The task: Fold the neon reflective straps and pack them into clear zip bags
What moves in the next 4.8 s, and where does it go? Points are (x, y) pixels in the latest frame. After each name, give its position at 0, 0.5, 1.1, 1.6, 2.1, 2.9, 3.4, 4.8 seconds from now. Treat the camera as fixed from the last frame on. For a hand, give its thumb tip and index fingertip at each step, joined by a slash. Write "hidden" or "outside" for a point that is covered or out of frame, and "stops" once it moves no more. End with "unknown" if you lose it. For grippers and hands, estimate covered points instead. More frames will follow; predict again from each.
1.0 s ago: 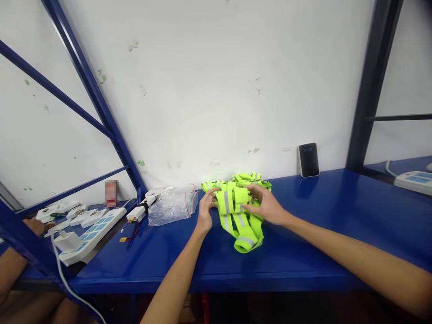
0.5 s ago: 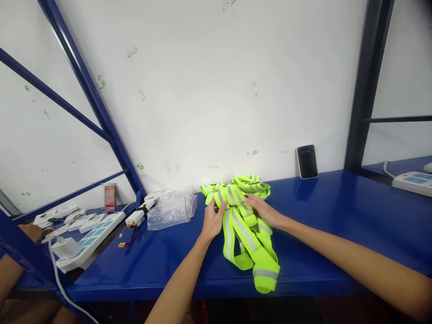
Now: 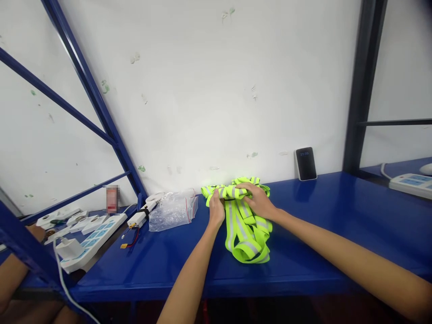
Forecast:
neon reflective strap vest: (243, 221) (243, 226) (242, 239) (240, 241) (245, 232) (235, 229) (237, 221) (240, 211)
right hand: (244, 196)/(235, 190) (239, 187)/(234, 186) (240, 194)/(235, 180) (238, 197)/(231, 192) (240, 194)/(241, 182) (239, 194)/(231, 191) (242, 197)/(237, 190) (242, 193)/(236, 184)

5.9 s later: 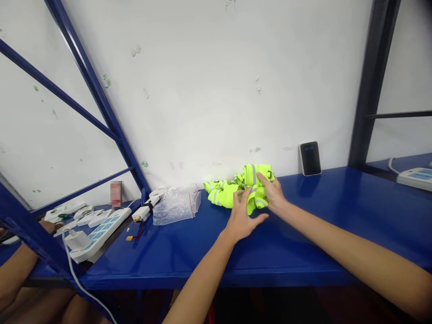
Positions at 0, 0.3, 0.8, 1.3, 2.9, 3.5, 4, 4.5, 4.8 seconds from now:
neon reflective strap vest: (256, 189) (250, 191) (240, 204) (235, 209) (227, 219) (229, 219) (231, 217) stops
left hand: (266, 215)/(252, 187) (254, 210)/(258, 199) (244, 224)/(249, 230) (224, 199)/(230, 199) (224, 202)/(229, 204) (220, 196)/(230, 199) (222, 196)/(227, 196) (221, 199)/(227, 200) (205, 203)/(201, 189)
right hand: (255, 173)/(259, 172) (248, 181)/(252, 178) (239, 195)/(235, 178) (240, 201)/(233, 202) (233, 222)/(218, 213) (232, 234)/(220, 209) (234, 229)/(223, 204) (235, 227)/(228, 203) (237, 230)/(234, 209)

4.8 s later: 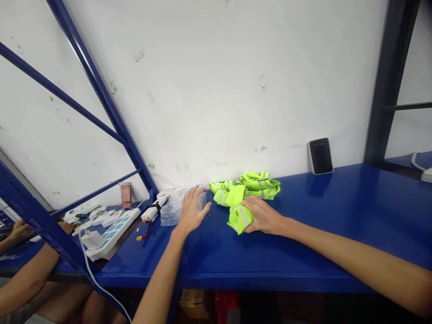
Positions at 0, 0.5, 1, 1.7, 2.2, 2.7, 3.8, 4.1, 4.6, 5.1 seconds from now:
neon reflective strap vest: (240, 218) (241, 213) (246, 207) (246, 219) (244, 220) hidden (245, 221) (246, 226) (249, 228) (251, 227)
clear zip bag: (182, 208) (193, 208) (207, 211) (209, 219) (210, 222) (211, 224) (212, 222) (214, 224) (215, 224) (218, 227)
left hand: (210, 204)/(206, 190) (214, 216)/(209, 192) (235, 229)/(230, 203) (242, 231)/(231, 199) (248, 242)/(233, 210) (249, 239)/(237, 214) (250, 236)/(235, 210) (251, 242)/(237, 213) (251, 243)/(242, 217) (260, 244)/(246, 211)
right hand: (244, 232)/(240, 210) (240, 227)/(240, 209) (240, 211)/(235, 204) (243, 209)/(244, 215) (241, 217)/(240, 214) unknown

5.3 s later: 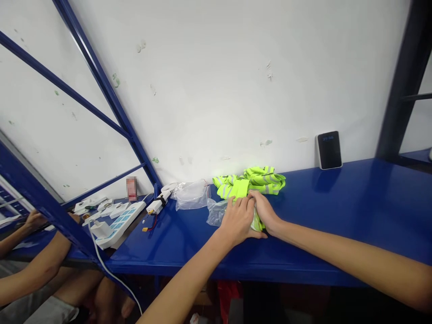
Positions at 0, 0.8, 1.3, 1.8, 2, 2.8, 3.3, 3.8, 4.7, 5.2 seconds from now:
neon reflective strap vest: (254, 220) (224, 213) (229, 217) (219, 218) (219, 214) (221, 220) (222, 220) (228, 221) (246, 235) (250, 237)
clear zip bag: (227, 216) (232, 216) (235, 216) (223, 216) (223, 212) (226, 218) (226, 219) (231, 220) (244, 235) (249, 236)
left hand: (270, 235)/(257, 202) (260, 230)/(256, 209) (245, 199)/(246, 197) (232, 191)/(228, 201) (228, 185)/(228, 195) (242, 199)/(237, 197) (237, 189)/(237, 195) (243, 191)/(243, 195) (248, 209)/(247, 210) (246, 210)/(246, 207)
right hand: (250, 192)/(248, 198) (238, 216)/(235, 212) (245, 200)/(248, 211) (243, 211)/(245, 214) (243, 213)/(250, 218) (247, 195)/(243, 194) (241, 203)/(243, 206) (243, 197)/(244, 200) (246, 209)/(247, 212) (250, 209)/(250, 212)

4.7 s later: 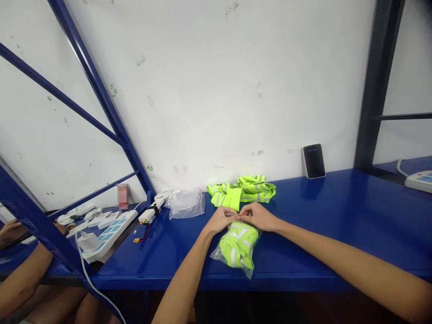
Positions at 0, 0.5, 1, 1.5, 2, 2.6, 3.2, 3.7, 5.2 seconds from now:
neon reflective strap vest: (238, 245) (243, 246) (245, 247) (245, 247) (246, 246) (246, 250) (248, 247) (246, 250) (289, 187)
clear zip bag: (237, 245) (242, 245) (246, 246) (246, 246) (246, 246) (246, 249) (249, 247) (247, 249) (292, 186)
left hand: (241, 218)/(239, 219) (239, 219)/(238, 217) (242, 220)/(241, 223) (243, 221)/(241, 222) (243, 222)/(240, 224) (242, 222)/(242, 222) (240, 219)/(239, 222) (241, 222)/(240, 224) (224, 204)/(229, 203)
right hand: (239, 218)/(240, 221) (242, 219)/(243, 222) (241, 221)/(241, 223) (240, 221)/(241, 223) (239, 220)/(242, 223) (242, 221)/(245, 225) (246, 219)/(248, 222) (244, 220)/(250, 224) (304, 168)/(304, 172)

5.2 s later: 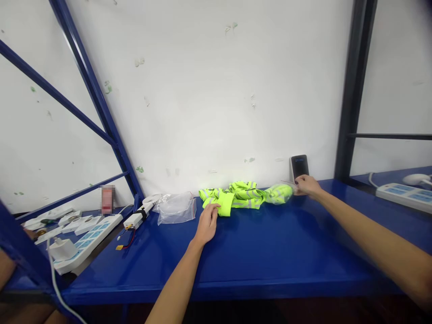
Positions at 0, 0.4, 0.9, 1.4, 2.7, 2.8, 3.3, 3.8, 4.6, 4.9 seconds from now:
neon reflective strap vest with black buckle: (219, 202) (219, 202) (218, 204) (212, 207) (209, 236) (210, 235) (217, 218) (229, 213) stops
left hand: (216, 209)/(221, 208) (216, 211)/(223, 214) (224, 217)/(221, 199) (204, 188)/(207, 188) (172, 241)/(183, 239) (180, 236)/(189, 234) (205, 225)/(198, 201) (226, 200)/(226, 197) (218, 202)/(220, 202) (219, 202)/(221, 206)
right hand: (292, 177)/(292, 180) (269, 198)/(273, 189) (261, 189)/(260, 184) (233, 207)/(232, 204) (190, 280)/(192, 253) (190, 265)/(194, 250) (214, 209)/(208, 188) (230, 199)/(233, 180) (231, 199)/(228, 196) (230, 203)/(227, 202)

